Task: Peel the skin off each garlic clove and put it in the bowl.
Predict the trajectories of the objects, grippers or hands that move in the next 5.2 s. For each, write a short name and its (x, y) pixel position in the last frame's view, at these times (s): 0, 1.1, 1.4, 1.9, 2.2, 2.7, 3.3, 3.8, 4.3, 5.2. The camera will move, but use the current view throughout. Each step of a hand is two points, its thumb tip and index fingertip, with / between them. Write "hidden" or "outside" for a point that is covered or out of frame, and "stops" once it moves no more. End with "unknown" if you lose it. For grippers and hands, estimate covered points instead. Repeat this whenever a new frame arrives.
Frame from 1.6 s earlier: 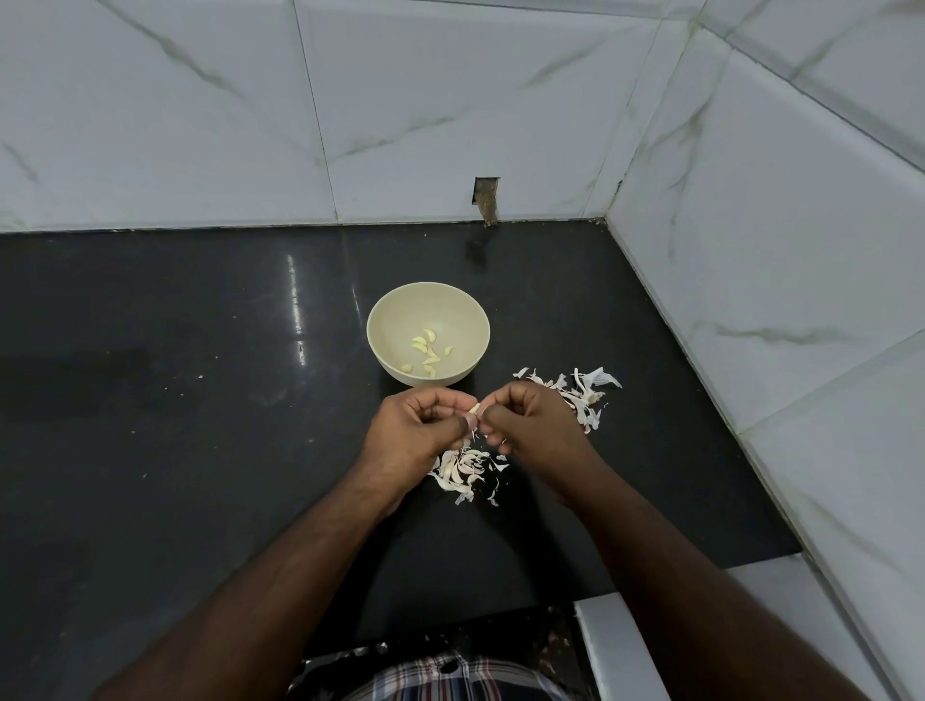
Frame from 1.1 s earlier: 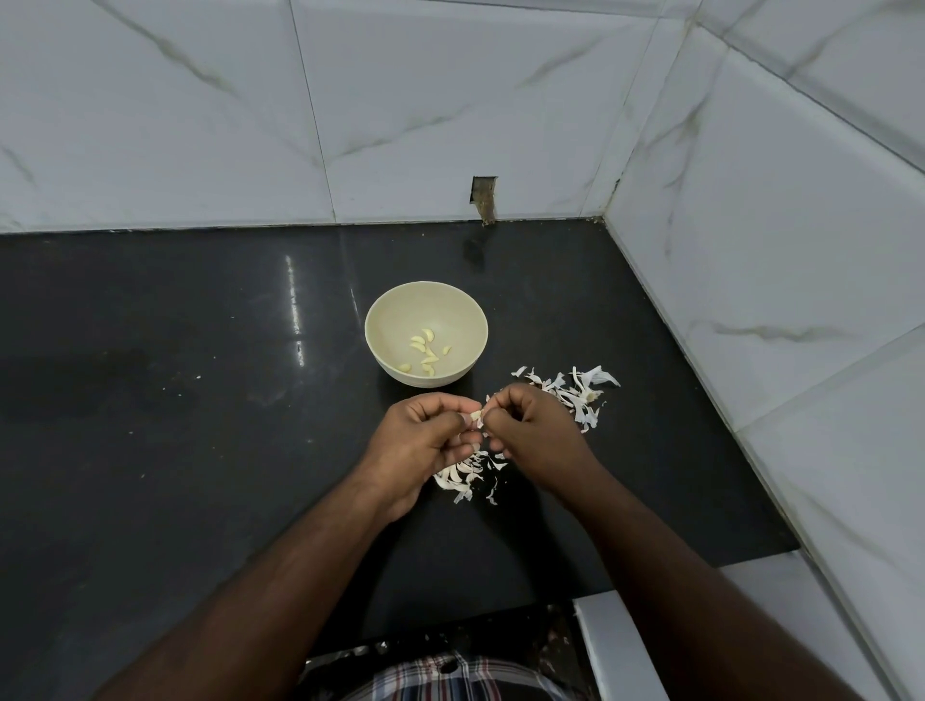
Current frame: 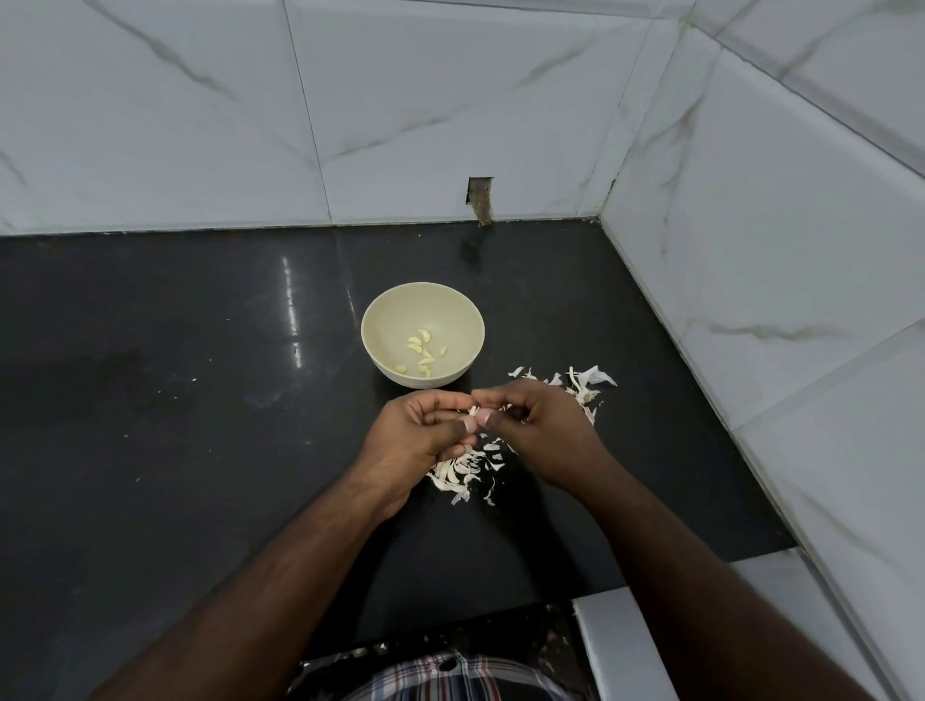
small garlic clove: (474, 412) (475, 419) (473, 417) (467, 406) (470, 408) (473, 402) (474, 401) (477, 412) (466, 409) (458, 399)
left hand: (474, 422)/(475, 408) (470, 427)/(473, 417) (467, 420)/(468, 410) (464, 413)/(470, 410) (465, 415)/(474, 417) (471, 412)/(477, 407) (473, 409)/(477, 396) (473, 409)/(478, 401) (463, 410)/(472, 399) (448, 403)/(453, 398)
right hand: (481, 412)/(470, 396) (484, 422)/(479, 418) (486, 420)/(477, 418) (477, 413)/(468, 390) (476, 409)/(474, 398) (477, 405)/(475, 398) (483, 408)/(480, 409) (488, 413)/(485, 416) (523, 406)/(506, 403) (498, 397)/(504, 415)

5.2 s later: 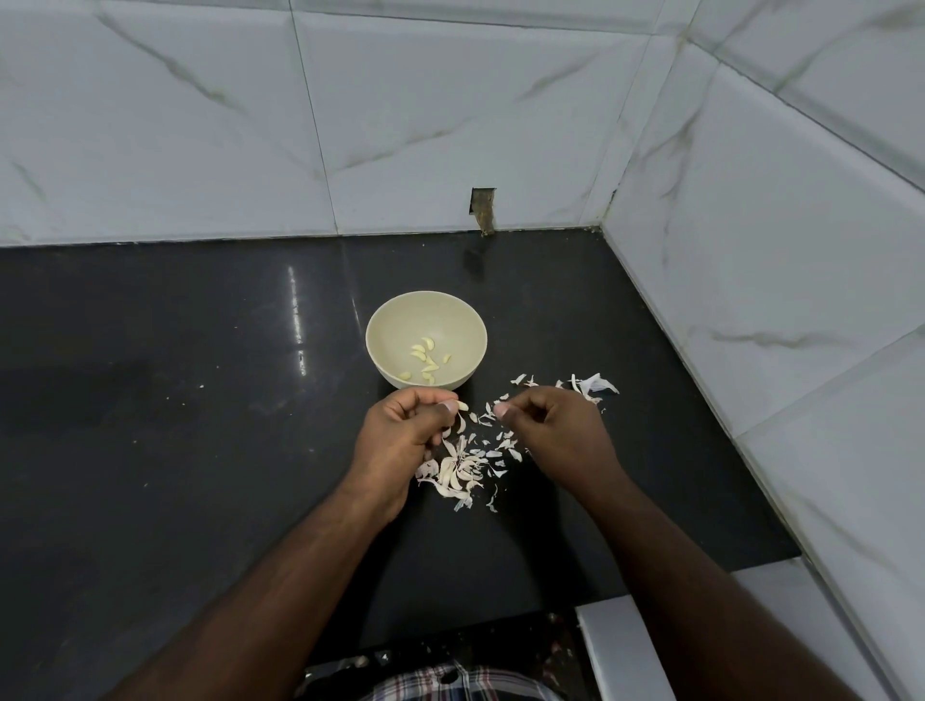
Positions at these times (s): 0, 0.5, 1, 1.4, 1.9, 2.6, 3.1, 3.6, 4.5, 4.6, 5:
left hand: (451, 409)/(456, 405) (431, 392)/(454, 360) (450, 423)/(466, 371) (454, 424)/(467, 372) (459, 417)/(463, 409) (457, 416)/(460, 411) (465, 419)/(468, 416) (456, 420)/(467, 417) (466, 417)/(472, 407) (467, 416)/(469, 410) (464, 409)/(470, 412)
right hand: (500, 404)/(507, 422) (487, 410)/(482, 403) (458, 419)/(454, 423) (462, 423)/(459, 428) (461, 418)/(459, 425) (473, 408)/(469, 418) (476, 418)/(469, 426) (472, 417)/(466, 427) (478, 410)/(473, 418) stops

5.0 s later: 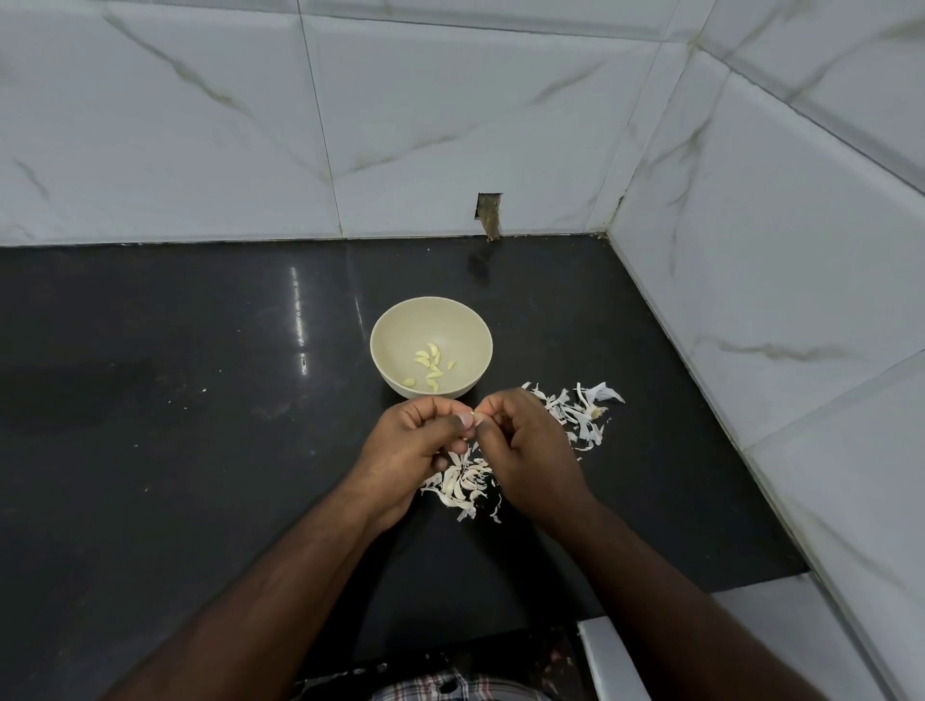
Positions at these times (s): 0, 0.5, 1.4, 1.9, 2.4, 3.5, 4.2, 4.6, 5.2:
small garlic clove: (474, 418) (474, 415) (468, 417) (470, 415) (470, 417) (451, 416) (434, 368) hidden hidden
left hand: (469, 418)/(475, 422) (471, 422)/(474, 412) (462, 420)/(469, 421) (466, 418)/(470, 413) (464, 418)/(472, 417) (450, 420)/(459, 407) (432, 369)/(442, 356) (438, 440)/(446, 437) (454, 487)/(445, 428)
right hand: (481, 420)/(481, 428) (481, 414)/(480, 422) (477, 418)/(473, 430) (480, 418)/(475, 428) (475, 418)/(470, 429) (476, 426)/(475, 431) (492, 434)/(483, 424) (450, 450)/(457, 455) (495, 433)/(485, 424)

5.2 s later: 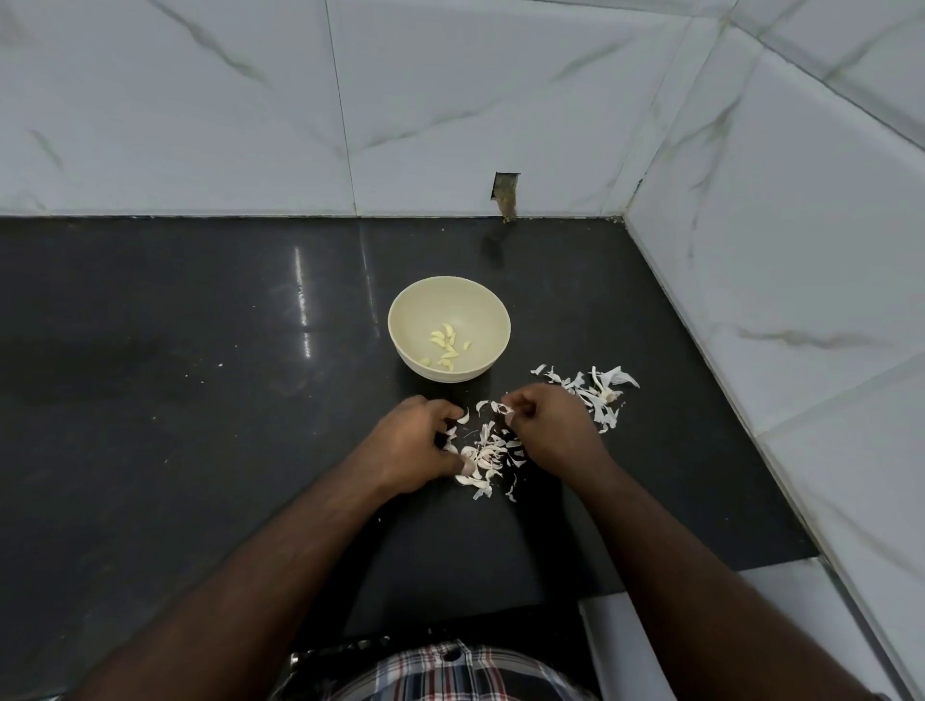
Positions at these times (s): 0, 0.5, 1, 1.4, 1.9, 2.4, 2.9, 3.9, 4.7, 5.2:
slender garlic clove: hidden hidden hidden hidden hidden hidden (485, 440) (494, 418) (490, 413) (487, 408)
left hand: (471, 466)/(462, 409) (474, 454)/(466, 404) (477, 437)/(488, 430) (473, 430)/(487, 424) (489, 434)/(492, 437) (495, 448)/(502, 443) (485, 436)/(483, 439) (491, 415)/(493, 419) (482, 412)/(490, 425) (491, 411)/(494, 401)
right hand: (512, 414)/(502, 405) (525, 409)/(519, 407) (538, 421)/(531, 413) (522, 426)/(522, 418) (514, 437)/(500, 431) (512, 433)/(506, 426) (518, 414)/(515, 416) (497, 417)/(499, 425) (498, 410)/(492, 411) (499, 413)/(496, 414)

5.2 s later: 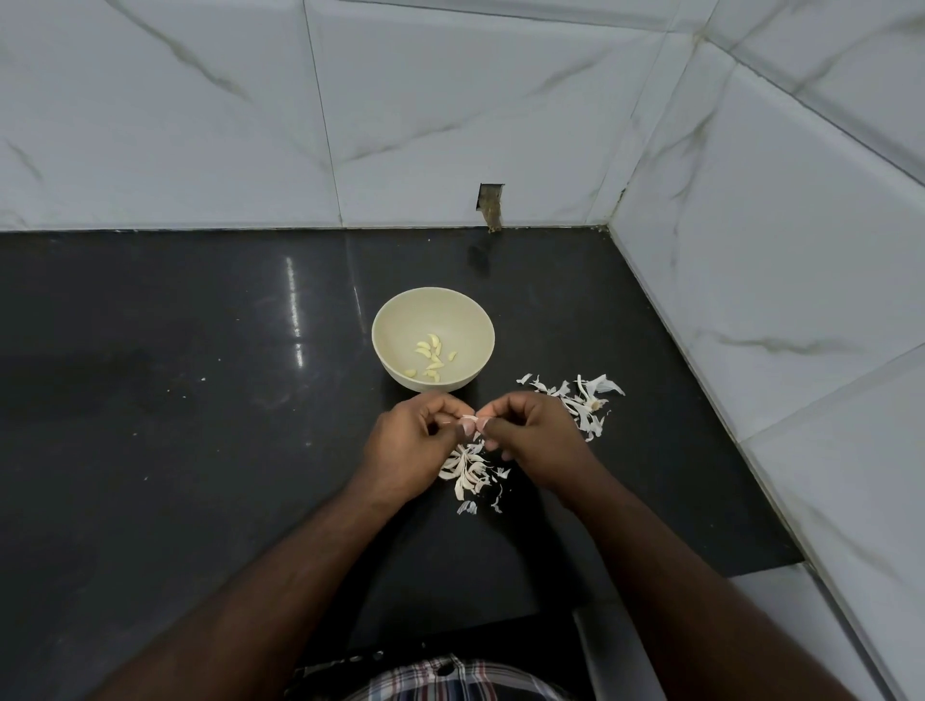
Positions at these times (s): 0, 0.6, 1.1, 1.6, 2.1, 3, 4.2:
right hand: (482, 423)/(478, 425) (478, 423)/(479, 431) (482, 422)/(476, 428) (488, 421)/(481, 424) (538, 413)/(549, 427) (485, 421)/(479, 419) (494, 416)/(491, 418)

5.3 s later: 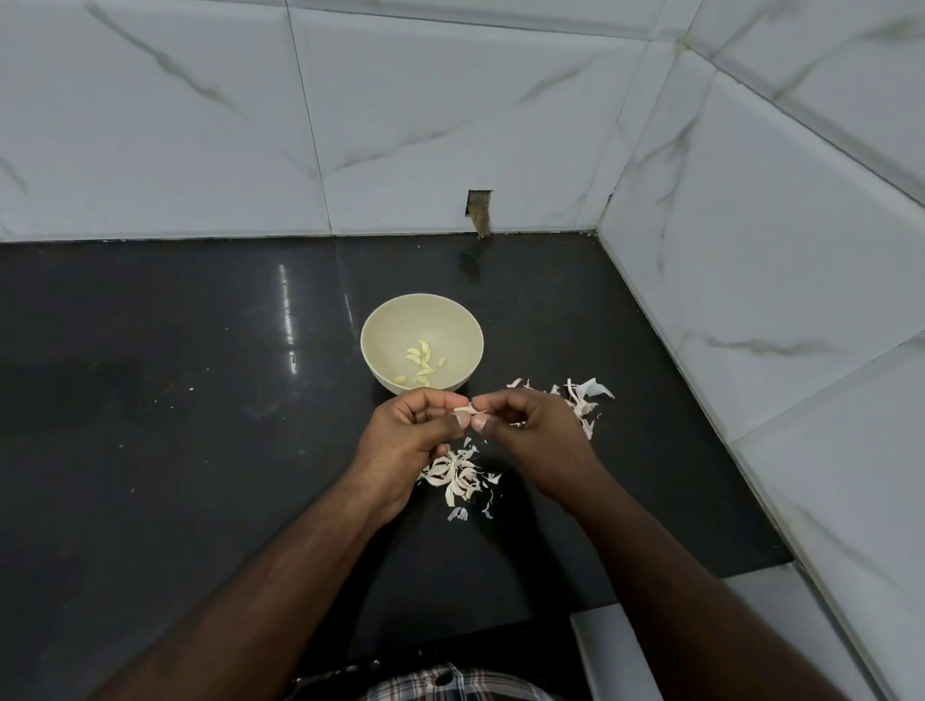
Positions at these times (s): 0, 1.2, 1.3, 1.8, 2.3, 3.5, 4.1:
slender garlic clove: (465, 411) (466, 408) (463, 413) (466, 418) stops
right hand: (479, 418)/(474, 405) (475, 410)/(469, 415) (472, 417)/(468, 422) (476, 420)/(471, 424) (476, 422)/(471, 427) (465, 432)/(458, 397) (474, 422)/(468, 422)

